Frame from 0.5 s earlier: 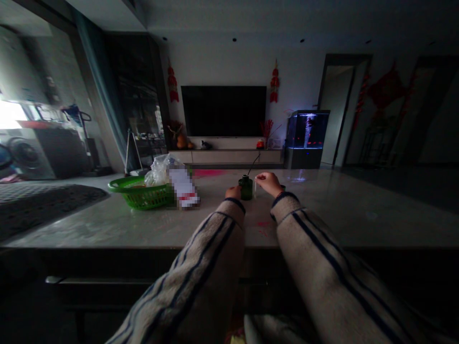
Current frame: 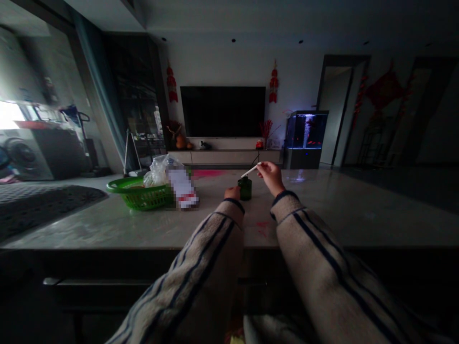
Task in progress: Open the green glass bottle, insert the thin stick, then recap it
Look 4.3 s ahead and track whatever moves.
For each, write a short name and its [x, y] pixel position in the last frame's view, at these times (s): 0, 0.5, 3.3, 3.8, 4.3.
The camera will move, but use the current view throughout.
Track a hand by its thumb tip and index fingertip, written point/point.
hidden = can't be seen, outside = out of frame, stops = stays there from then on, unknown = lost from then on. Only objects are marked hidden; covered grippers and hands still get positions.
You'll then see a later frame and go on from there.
left hand: [239, 188]/[241, 190] [240, 188]/[240, 190] [218, 199]/[218, 199] [221, 200]/[221, 198] [224, 203]/[224, 202]

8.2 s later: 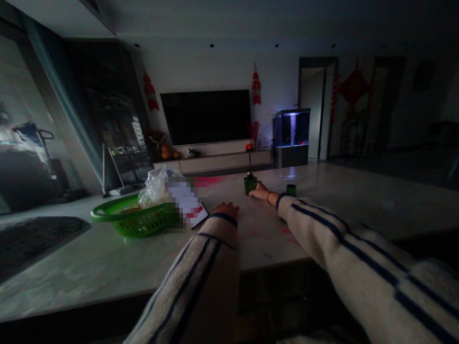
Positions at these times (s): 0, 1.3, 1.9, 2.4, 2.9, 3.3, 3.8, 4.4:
left hand: [238, 208]/[233, 208] [241, 210]/[231, 209] [241, 211]/[231, 208] [240, 211]/[238, 212] [237, 203]/[233, 204] [238, 195]/[235, 181] [237, 208]/[245, 187] [239, 206]/[237, 208]

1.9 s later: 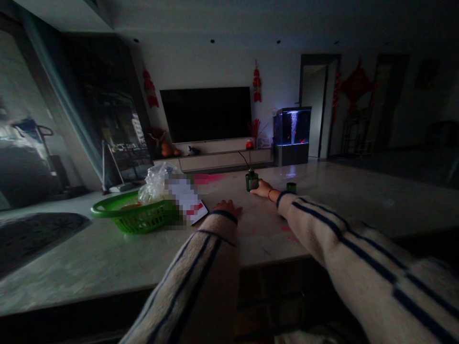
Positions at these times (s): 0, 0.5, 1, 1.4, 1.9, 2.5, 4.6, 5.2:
green bottle cap: [291, 187] [291, 187] hidden hidden hidden hidden [283, 174] [248, 164]
left hand: [241, 208]/[231, 206] [240, 208]/[237, 209] [236, 201]/[233, 202] [238, 192]/[235, 178] [237, 205]/[245, 185] [239, 204]/[237, 205] [244, 207]/[241, 210] [244, 207]/[241, 211]

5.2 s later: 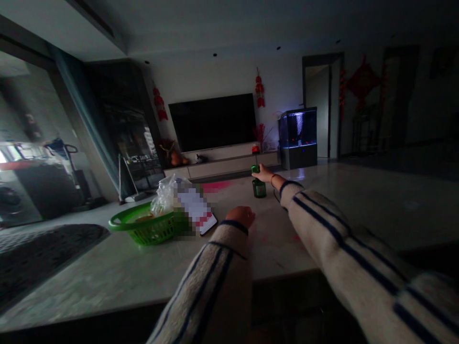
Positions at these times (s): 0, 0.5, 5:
right hand: [252, 176]/[255, 170] [252, 183]/[258, 178] [264, 190]/[269, 182]

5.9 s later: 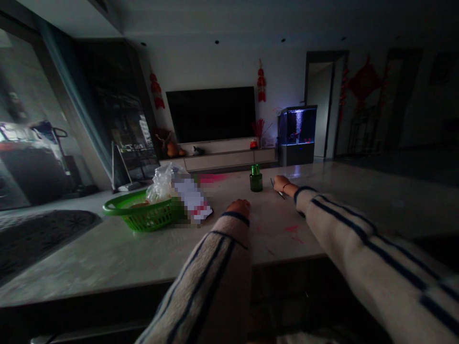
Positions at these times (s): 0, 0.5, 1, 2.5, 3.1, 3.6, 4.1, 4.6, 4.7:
left hand: [247, 210]/[248, 208] [248, 205]/[245, 207] [257, 187]/[257, 190] [265, 187]/[255, 203] [241, 171]/[251, 195] [238, 185]/[241, 189] [241, 188]/[245, 190] stops
right hand: [271, 191]/[271, 188] [273, 188]/[272, 186] [283, 178]/[281, 180] [274, 178]/[283, 188] [298, 163]/[300, 181] [254, 176]/[262, 167] [249, 171]/[251, 165] [250, 172]/[255, 165] [250, 172]/[256, 165]

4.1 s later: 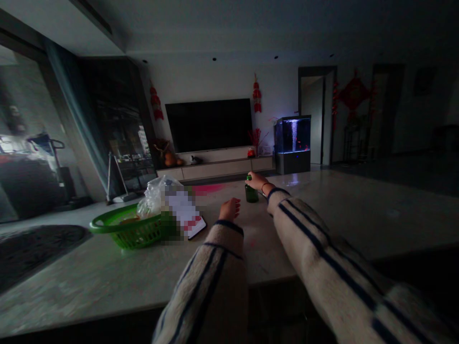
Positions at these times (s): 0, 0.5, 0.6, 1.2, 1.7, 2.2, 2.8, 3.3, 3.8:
left hand: [236, 200]/[240, 202] [238, 199]/[241, 201] [238, 200]/[242, 201] [241, 200]/[243, 201] [239, 201]/[243, 202] [234, 191]/[245, 201] [237, 187]/[248, 201] [239, 195]/[244, 202] [242, 196]/[246, 203]
right hand: [245, 182]/[247, 176] [245, 183]/[250, 175] [245, 183]/[251, 175] [247, 186]/[250, 182] [246, 188]/[250, 182] [242, 187]/[250, 175] [244, 189]/[250, 185] [246, 199]/[254, 187] [253, 203]/[258, 190]

